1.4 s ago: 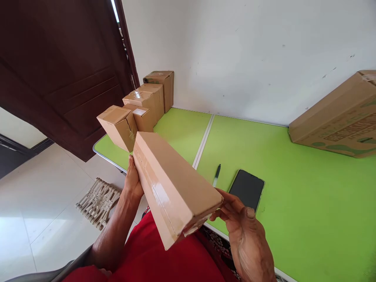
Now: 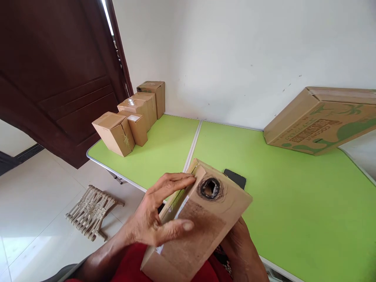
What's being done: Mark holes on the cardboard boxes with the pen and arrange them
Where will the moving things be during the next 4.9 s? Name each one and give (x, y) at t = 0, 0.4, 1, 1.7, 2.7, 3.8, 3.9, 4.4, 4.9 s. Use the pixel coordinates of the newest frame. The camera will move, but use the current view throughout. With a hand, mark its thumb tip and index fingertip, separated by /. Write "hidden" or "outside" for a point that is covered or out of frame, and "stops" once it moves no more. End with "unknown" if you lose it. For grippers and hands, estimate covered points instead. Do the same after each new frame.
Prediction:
long cardboard box with circled hole: (197, 223) (192, 224) (174, 222) (170, 215) (172, 214) (175, 214) stops
black and clear pen: (211, 164) (211, 164) (211, 164) (211, 164) (203, 169) (168, 157) (171, 160) (181, 170) (202, 181)
left hand: (194, 225)/(197, 178) (194, 193)/(196, 162) (172, 171)/(174, 165) (165, 170)/(166, 165) (170, 170)/(171, 165) (169, 166)/(178, 165) (170, 166)/(178, 164) (169, 165)/(179, 165) (172, 165)/(180, 164)
right hand: (218, 196)/(203, 185) (209, 190)/(193, 183) (190, 193)/(182, 196) (210, 179)/(208, 175) (211, 179)/(201, 180) (207, 185)/(197, 179) (209, 186)/(198, 178) (199, 191)/(192, 183) (204, 191)/(199, 189)

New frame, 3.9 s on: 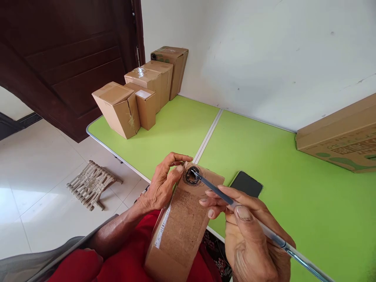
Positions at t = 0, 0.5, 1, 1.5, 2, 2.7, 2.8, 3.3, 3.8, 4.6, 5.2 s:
long cardboard box with circled hole: (183, 223) (184, 224) (184, 224) (184, 224) (183, 224) (181, 223) (181, 223) (182, 224) (183, 226) (180, 223) (176, 219)
black and clear pen: (260, 226) (256, 228) (267, 232) (272, 228) (263, 223) (289, 215) (255, 198) (212, 171) (207, 162) stops
black smartphone: (246, 186) (246, 186) (246, 186) (246, 186) (246, 186) (246, 186) (246, 186) (246, 186) (246, 186) (242, 187) (252, 196)
left hand: (182, 164)/(193, 161) (182, 162)/(194, 163) (186, 162)/(194, 160) (186, 162)/(193, 161) (184, 162)/(192, 161) (183, 161)/(189, 160) (184, 161)/(189, 160) (184, 161)/(189, 160) (190, 167)/(193, 160) (188, 169)/(190, 159) (184, 168)/(185, 157)
right hand: (236, 203)/(222, 189) (219, 203)/(211, 191) (225, 204)/(217, 199) (232, 199)/(225, 196) (223, 195)/(215, 190) (260, 186)/(249, 182) (235, 181)/(230, 175) (214, 185)/(202, 175) (201, 181)/(208, 163) (226, 192)/(250, 198) (249, 203)/(241, 202)

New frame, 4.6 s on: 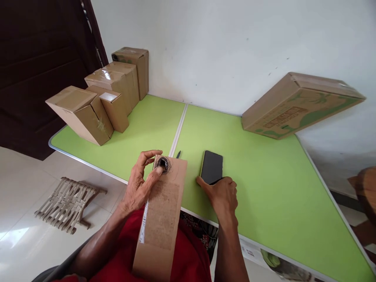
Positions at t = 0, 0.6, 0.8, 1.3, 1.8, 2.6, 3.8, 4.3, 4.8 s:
long cardboard box with circled hole: (160, 217) (156, 215) (160, 216) (152, 231) (151, 231) (156, 234) (155, 235) (164, 219) (165, 218)
black smartphone: (211, 169) (217, 175) (233, 176) (181, 185) (179, 188) (188, 190) (190, 205) (229, 202) (234, 194)
left hand: (160, 165)/(162, 155) (156, 164)/(157, 154) (160, 165)/(161, 155) (160, 166)/(163, 156) (158, 166)/(163, 156) (164, 167)/(167, 156) (168, 167)/(170, 162) (166, 166)/(167, 156) (163, 163)/(167, 155)
right hand: (200, 177)/(219, 177) (214, 182)/(210, 182) (231, 190)/(223, 177) (187, 202)/(181, 178) (192, 199)/(176, 182) (219, 206)/(181, 187) (224, 213)/(190, 201) (271, 215)/(217, 195) (266, 202)/(227, 185)

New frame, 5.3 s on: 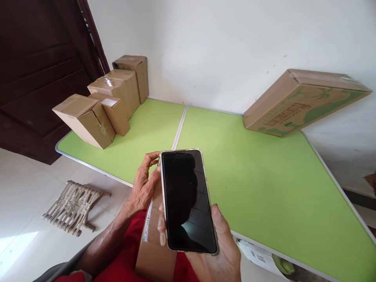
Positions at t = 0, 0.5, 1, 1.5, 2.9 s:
long cardboard box with circled hole: (154, 227) (161, 215) (161, 215) (160, 215) (252, 206)
black smartphone: (187, 201) (218, 189) (214, 179) (212, 179) hidden
left hand: (161, 163)/(166, 157) (159, 162)/(163, 155) (160, 162)/(163, 155) (158, 162)/(161, 155) (273, 177)/(258, 129)
right hand: (214, 202)/(175, 199) (235, 189)/(215, 183) (224, 176)/(213, 176) (224, 179)/(218, 183) (245, 217)/(301, 197)

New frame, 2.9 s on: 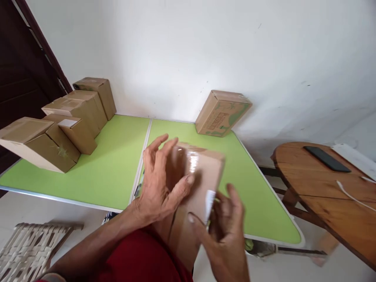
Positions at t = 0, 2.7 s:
squat taped cardboard box: (41, 144) (90, 163)
left hand: (192, 174)/(180, 140) (61, 166)/(74, 164)
right hand: (189, 211)/(224, 184) (94, 171)/(106, 156)

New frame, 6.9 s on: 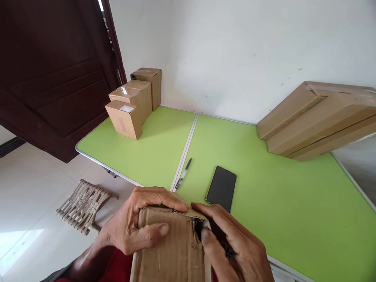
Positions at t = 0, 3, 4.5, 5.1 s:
black and clear pen: (183, 174) (199, 165) (203, 173) (203, 173)
squat taped cardboard box: (172, 244) (181, 232) (168, 247) (162, 248)
left hand: (171, 238)/(193, 212) (190, 210)/(205, 213) (181, 199)/(190, 208) (177, 199)/(189, 206)
right hand: (209, 225)/(192, 207) (195, 174)/(200, 174) unknown

